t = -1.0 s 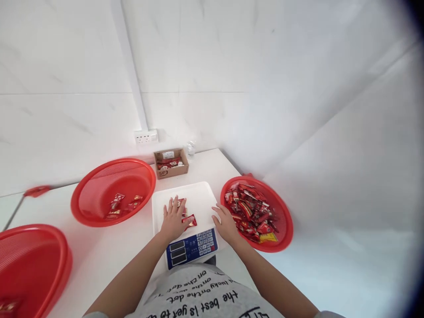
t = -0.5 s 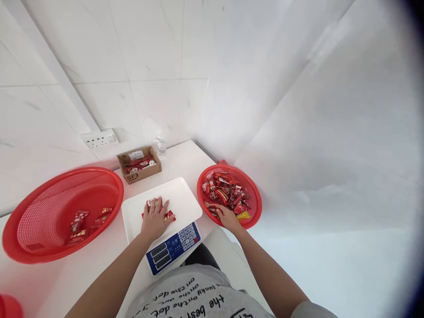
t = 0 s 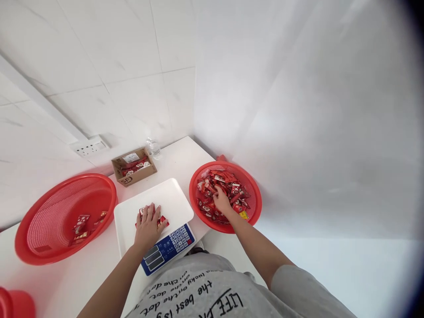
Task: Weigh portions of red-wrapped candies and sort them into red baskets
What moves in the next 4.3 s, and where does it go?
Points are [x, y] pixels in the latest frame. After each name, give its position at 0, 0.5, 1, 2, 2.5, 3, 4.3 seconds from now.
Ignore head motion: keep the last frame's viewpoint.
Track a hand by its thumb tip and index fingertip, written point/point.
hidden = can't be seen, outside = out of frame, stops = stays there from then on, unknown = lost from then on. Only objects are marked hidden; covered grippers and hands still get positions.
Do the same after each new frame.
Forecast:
small red-wrapped candy: hidden hidden hidden hidden [208, 197] hidden [164, 209]
left hand: [164, 220]/[159, 207] [165, 220]/[159, 207] [167, 223]/[159, 206] [141, 244]/[136, 228] [143, 246]/[141, 230] [152, 234]/[149, 219] [163, 232]/[161, 211]
right hand: [214, 195]/[214, 185] [203, 185]/[207, 180] [204, 198]/[206, 198] [203, 199]/[207, 196] [208, 201]/[209, 195] unknown

